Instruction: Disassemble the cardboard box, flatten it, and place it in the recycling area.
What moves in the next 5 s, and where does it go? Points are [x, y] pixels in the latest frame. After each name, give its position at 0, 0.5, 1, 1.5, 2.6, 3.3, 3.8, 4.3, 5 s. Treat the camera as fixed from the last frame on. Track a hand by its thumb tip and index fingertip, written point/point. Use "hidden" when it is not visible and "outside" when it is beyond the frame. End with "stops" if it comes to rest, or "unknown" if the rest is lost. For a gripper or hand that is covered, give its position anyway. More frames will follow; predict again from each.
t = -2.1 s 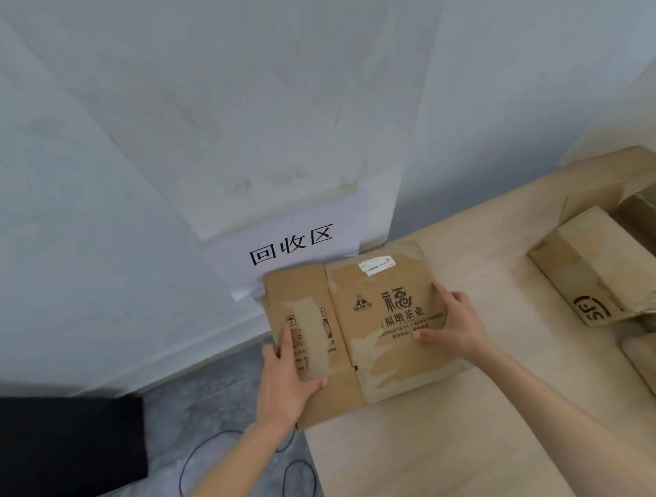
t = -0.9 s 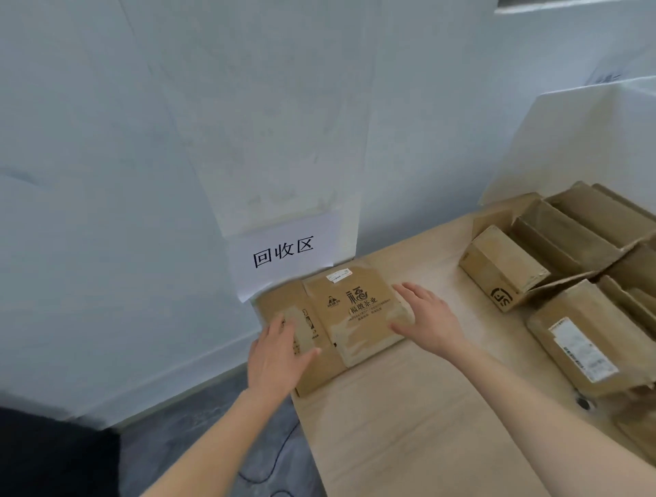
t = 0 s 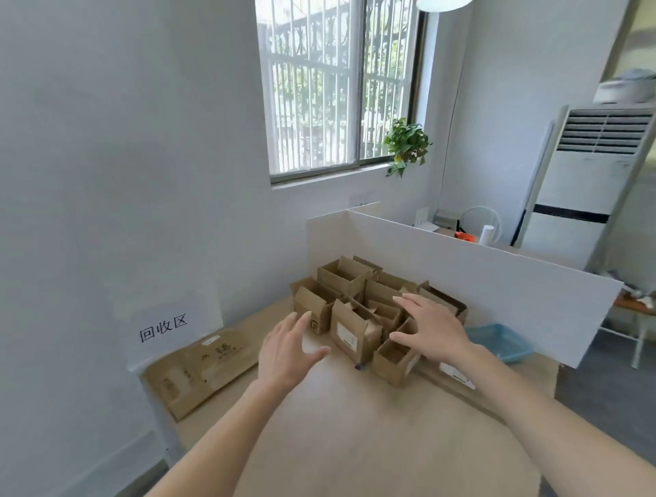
small cardboard box with shipping label: [458, 373] [458, 373] [458, 373] [458, 373] [486, 346] [475, 352] [473, 389] [461, 424] [456, 442]
left hand: [330, 343]/[307, 306] [520, 369]/[491, 327] [522, 353]/[499, 329] [485, 362]/[467, 343] [512, 344]/[485, 320] [511, 333]/[480, 318] [506, 374]/[473, 370] [507, 398]/[467, 371] [504, 403]/[464, 388]
right hand: [387, 330]/[394, 294] [589, 360]/[580, 323] [569, 360]/[558, 333] [500, 373]/[495, 343] [530, 327]/[511, 293] [504, 318]/[499, 313] [502, 339]/[482, 341] [491, 386]/[480, 389] [494, 405]/[478, 389]

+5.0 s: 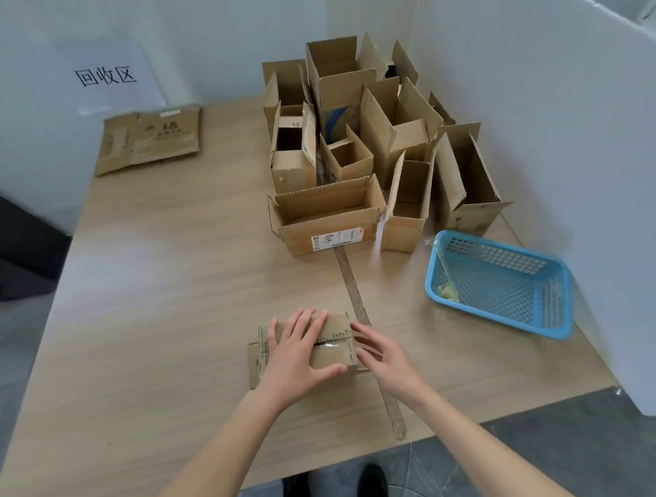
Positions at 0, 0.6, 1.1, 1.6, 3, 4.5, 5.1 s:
small cardboard box with shipping label: [305, 348] [306, 351] [306, 350] [308, 348] [309, 347] [316, 349] [324, 343]
strip of clear packing tape: [330, 345] [330, 345] [330, 345] [330, 345] [330, 345] [342, 347] [344, 355]
right hand: [360, 353]/[351, 322] [355, 352]/[352, 330] [356, 354]/[352, 323] [357, 350]/[353, 334] [365, 342]/[365, 344] [362, 343]/[369, 338] [358, 357]/[366, 353]

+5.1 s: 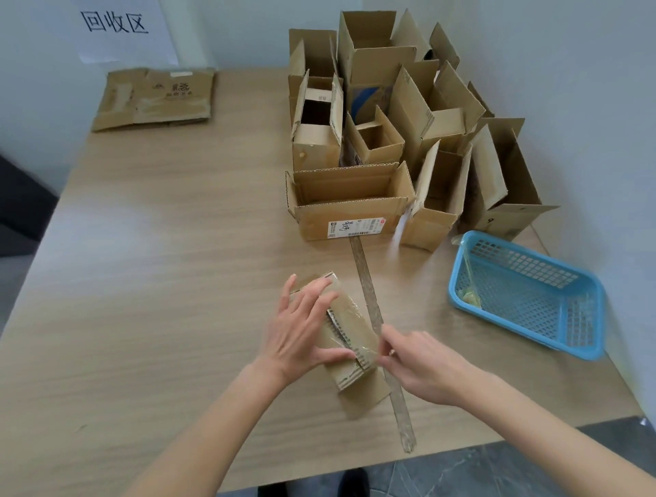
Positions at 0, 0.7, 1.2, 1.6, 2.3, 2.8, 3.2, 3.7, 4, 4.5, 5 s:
small cardboard box with shipping label: [336, 338] [345, 340] [344, 337] [346, 340] [351, 348] [336, 323] [340, 320] [337, 320] [341, 314] stops
strip of clear packing tape: [363, 355] [353, 314] [346, 326] [363, 345] [358, 336] [358, 310] [360, 306] [362, 308] [363, 309] [363, 300] [362, 298]
left hand: [358, 353]/[333, 291] [357, 359]/[333, 283] [355, 357]/[324, 278] [356, 364]/[338, 282] [353, 368]/[360, 288] [346, 335]/[348, 271] [347, 350]/[345, 275] [345, 350]/[353, 277] [347, 349]/[329, 278] [340, 353]/[332, 285] [333, 350]/[332, 284]
right hand: [377, 358]/[386, 355] [361, 296]/[366, 295] [367, 322]/[359, 319] [393, 352]/[380, 339] [369, 338]/[366, 335] [373, 302]/[371, 303] [368, 298]/[369, 298] [362, 327]/[346, 323] [377, 324]/[381, 322] [359, 348]/[344, 339] [365, 337]/[357, 337]

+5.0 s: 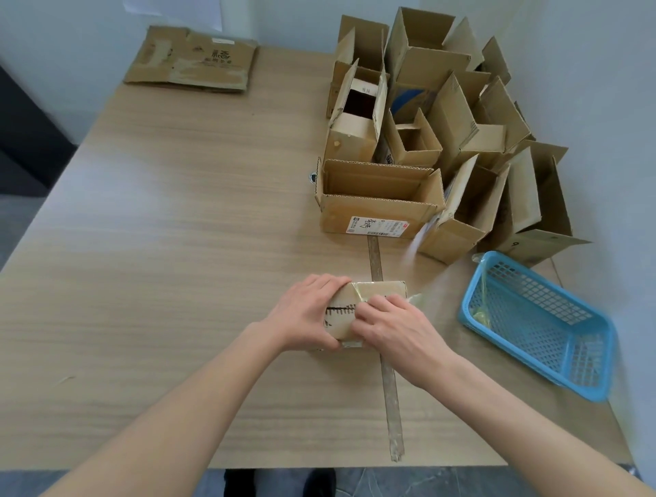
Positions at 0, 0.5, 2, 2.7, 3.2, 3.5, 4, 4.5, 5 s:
small cardboard box with shipping label: [354, 313] [352, 313] [363, 315] [366, 314] [366, 313] [366, 316] [367, 319] [371, 318] [362, 320]
strip of clear packing tape: [377, 299] [380, 304] [384, 307] [384, 307] [384, 306] [382, 312] [382, 316] [388, 321] [398, 283]
left hand: [340, 346]/[348, 279] [336, 344]/[347, 278] [344, 345]/[352, 281] [349, 348]/[352, 283] [343, 346]/[353, 279] [343, 348]/[355, 282] [341, 348]/[355, 282] [342, 348]/[359, 283] [344, 351]/[360, 287]
right hand: [374, 338]/[367, 337] [398, 338]/[383, 338] [361, 345]/[366, 353] [359, 345]/[360, 351] [375, 352]/[381, 354] [386, 358]/[382, 357] [374, 358]/[382, 363] [398, 358]/[404, 367] [407, 302]/[403, 288]

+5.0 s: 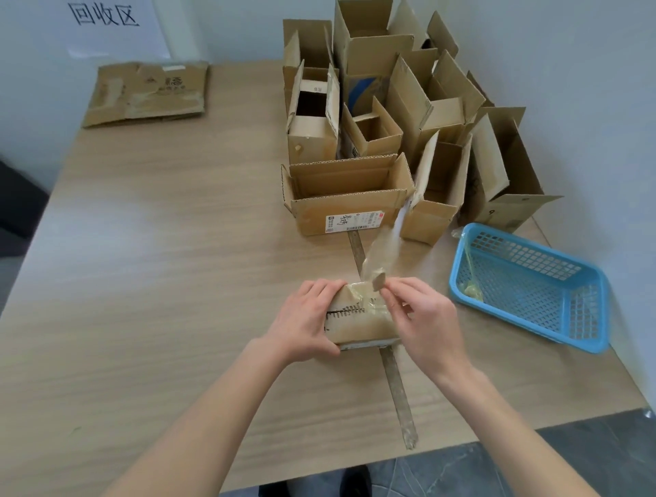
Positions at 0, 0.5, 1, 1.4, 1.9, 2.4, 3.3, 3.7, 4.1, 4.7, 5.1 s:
small cardboard box with shipping label: [351, 317] [351, 316] [354, 315] [352, 315] [351, 316] [362, 321] [369, 336] [368, 336] [368, 336] [371, 337] [379, 351]
strip of clear packing tape: [375, 275] [362, 312] [363, 306] [353, 319] [361, 315] [402, 276] [409, 315] [411, 316] [420, 321] [431, 327] [426, 277]
left hand: [338, 351]/[343, 284] [337, 351]/[344, 283] [338, 351]/[345, 283] [344, 351]/[346, 282] [339, 354]/[346, 284] [334, 351]/[353, 286] [372, 374]/[374, 283] [387, 378]/[377, 299] [387, 375]/[378, 303] [384, 374]/[379, 304] [385, 386]/[390, 317]
right hand: [386, 292]/[381, 279] [392, 317]/[369, 314] [377, 303]/[374, 280] [355, 327]/[351, 305] [371, 304]/[374, 301] [417, 277]/[416, 276] [410, 339]/[409, 309] [409, 336]/[409, 317] [422, 323]/[417, 317] [427, 315]/[418, 314] [443, 273]/[429, 265]

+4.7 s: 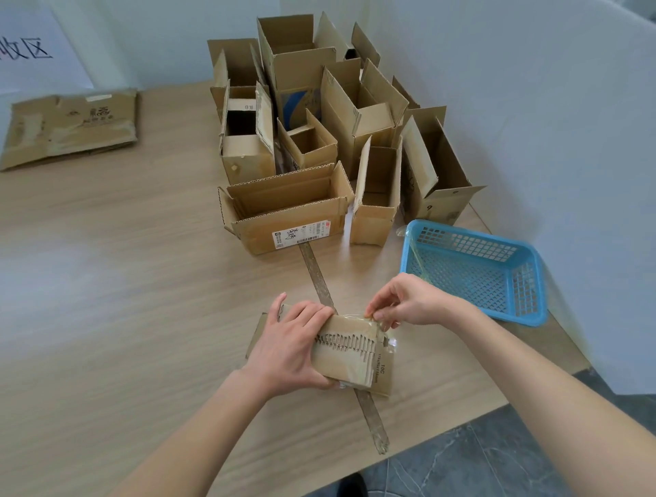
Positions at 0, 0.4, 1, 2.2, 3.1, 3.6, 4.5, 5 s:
small cardboard box with shipping label: [326, 349] [335, 362] [335, 348] [338, 344] [337, 338] [306, 323] [280, 286] [268, 321]
strip of clear packing tape: [381, 330] [373, 280] [449, 259] [423, 321] [448, 316] stops
blue plastic basket: [475, 272] [475, 272] [475, 272] [460, 300] [465, 305] stops
left hand: [342, 384]/[332, 314] [344, 397]/[343, 326] [350, 386]/[341, 316] [357, 380]/[340, 314] [361, 373]/[338, 302] [280, 303]/[273, 288] [245, 304]/[192, 243] [220, 396]/[251, 356]
right hand: [379, 317]/[370, 318] [390, 273]/[376, 267] [475, 265]/[471, 256] [440, 322]/[441, 331] [381, 349]/[378, 305] [357, 332]/[347, 318] [330, 270]/[329, 208] [318, 322]/[314, 290]

